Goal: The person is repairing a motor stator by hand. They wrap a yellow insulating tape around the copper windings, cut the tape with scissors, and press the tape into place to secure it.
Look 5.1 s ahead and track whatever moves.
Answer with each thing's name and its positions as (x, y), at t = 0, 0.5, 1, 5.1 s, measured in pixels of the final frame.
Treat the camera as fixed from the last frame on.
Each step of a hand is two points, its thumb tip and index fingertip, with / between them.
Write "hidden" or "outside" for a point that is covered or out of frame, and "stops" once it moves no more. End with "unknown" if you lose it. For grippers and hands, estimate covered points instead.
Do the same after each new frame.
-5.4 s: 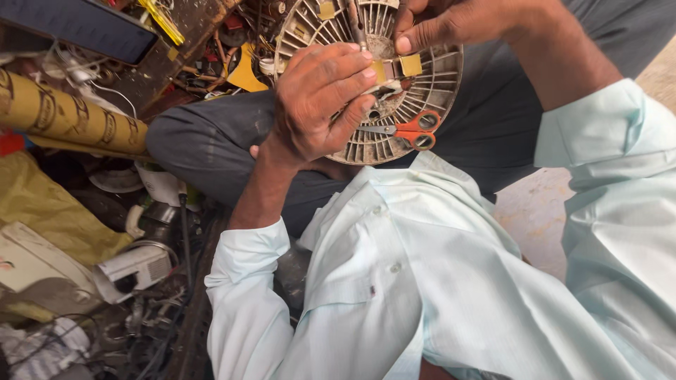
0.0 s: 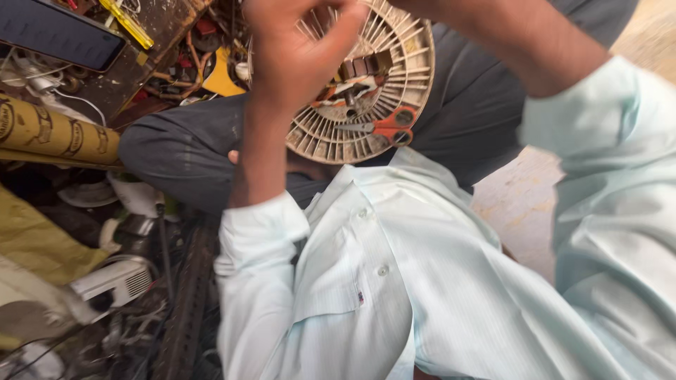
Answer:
motor stator with copper windings and yellow insulation: (353, 72) (357, 72) (357, 81) (374, 74)
left hand: (366, 44)/(352, 34) (353, 99)/(352, 89) (360, 103)/(322, 49) (361, 96)/(364, 82)

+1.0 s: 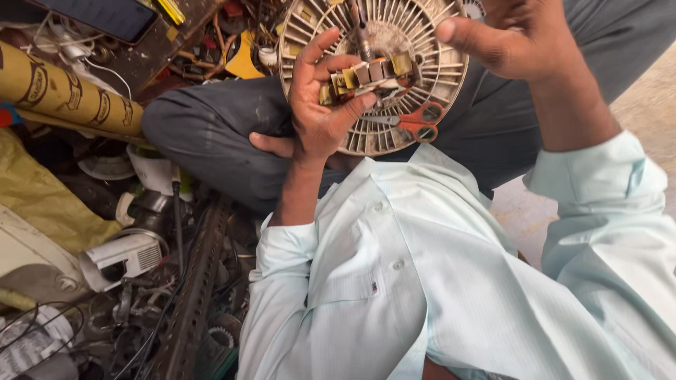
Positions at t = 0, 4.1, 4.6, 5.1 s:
motor stator with copper windings and yellow insulation: (367, 76) (384, 69) (363, 70) (363, 70)
left hand: (369, 100)/(331, 42) (371, 95)/(374, 81) (340, 44)/(341, 40) (299, 113)/(294, 105)

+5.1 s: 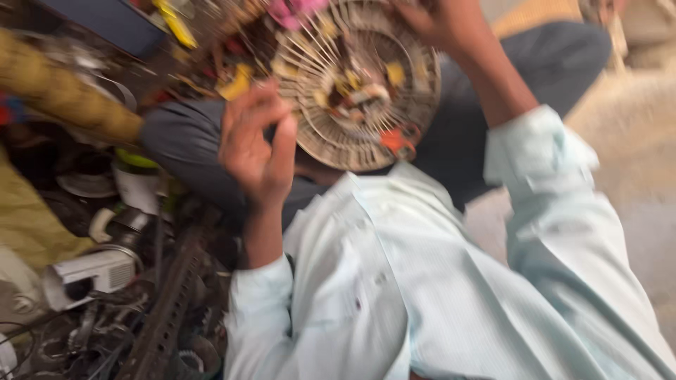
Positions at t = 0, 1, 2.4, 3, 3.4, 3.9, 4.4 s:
motor stator with copper windings and yellow insulation: (361, 89) (361, 89) (398, 83) (397, 79) (395, 82) (387, 98) (382, 95)
orange-handled scissors: (387, 140) (328, 177) (389, 139) (379, 110) (374, 115) (360, 160) (351, 150)
left hand: (298, 123)/(294, 116) (341, 224)/(349, 211) (360, 97)/(371, 89) (361, 94)/(367, 86) (363, 99)/(365, 90) (311, 80)/(301, 60) (336, 113)/(343, 107)
right hand: (400, 15)/outside (400, 141)/(392, 135) (409, 172)/(373, 143) (404, 148)/(370, 124) (411, 138)/(369, 118) (396, 181)/(365, 155) (383, 167)/(358, 146)

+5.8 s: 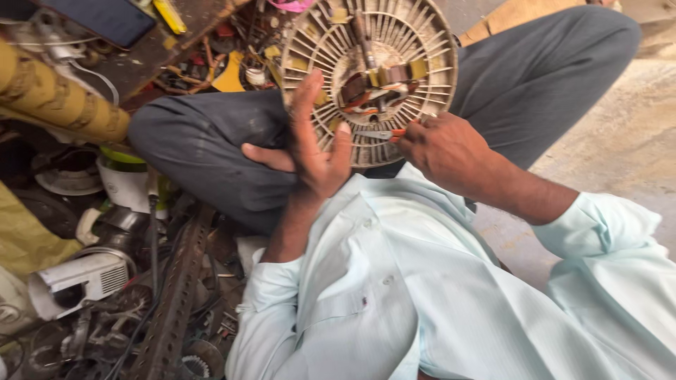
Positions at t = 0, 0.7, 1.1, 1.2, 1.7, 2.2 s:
orange-handled scissors: (395, 135) (383, 129) stops
left hand: (344, 125)/(328, 88) (355, 99)/(349, 93) (359, 103)/(350, 78) (359, 103)/(357, 73) (358, 89)/(362, 57) (359, 101)/(350, 66)
right hand: (411, 152)/(399, 139) (396, 86)/(402, 45) (390, 94)/(415, 56) (393, 86)/(411, 68) (391, 69)/(399, 65) (386, 79)/(364, 66)

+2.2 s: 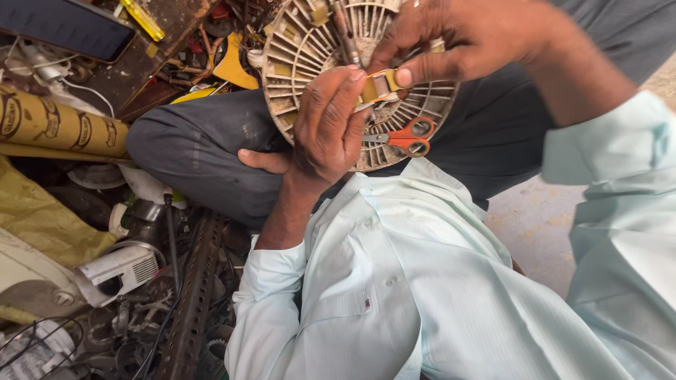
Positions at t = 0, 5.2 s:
motor stator with copper windings and yellow insulation: (375, 87) (361, 86)
left hand: (369, 107)/(359, 73) (367, 51)/(357, 42)
right hand: (398, 84)/(374, 70) (390, 8)/(388, 2)

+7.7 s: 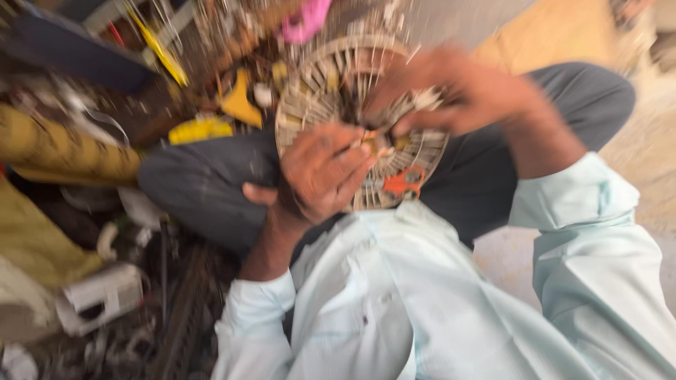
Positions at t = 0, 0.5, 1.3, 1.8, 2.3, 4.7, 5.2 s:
motor stator with copper windings and yellow insulation: (375, 142) (372, 149) (380, 137) (367, 154) stops
left hand: (372, 162)/(363, 146) (362, 160)/(355, 149) (376, 153)/(377, 144) (344, 113)/(346, 100) (363, 106)/(364, 95) (348, 114)/(347, 104) (364, 101)/(356, 92)
right hand: (405, 127)/(383, 110) (382, 132)/(377, 127) (415, 89)/(420, 81) (423, 165)/(419, 159) (400, 178)/(385, 165) (399, 175)/(391, 168) (397, 144)/(399, 120)

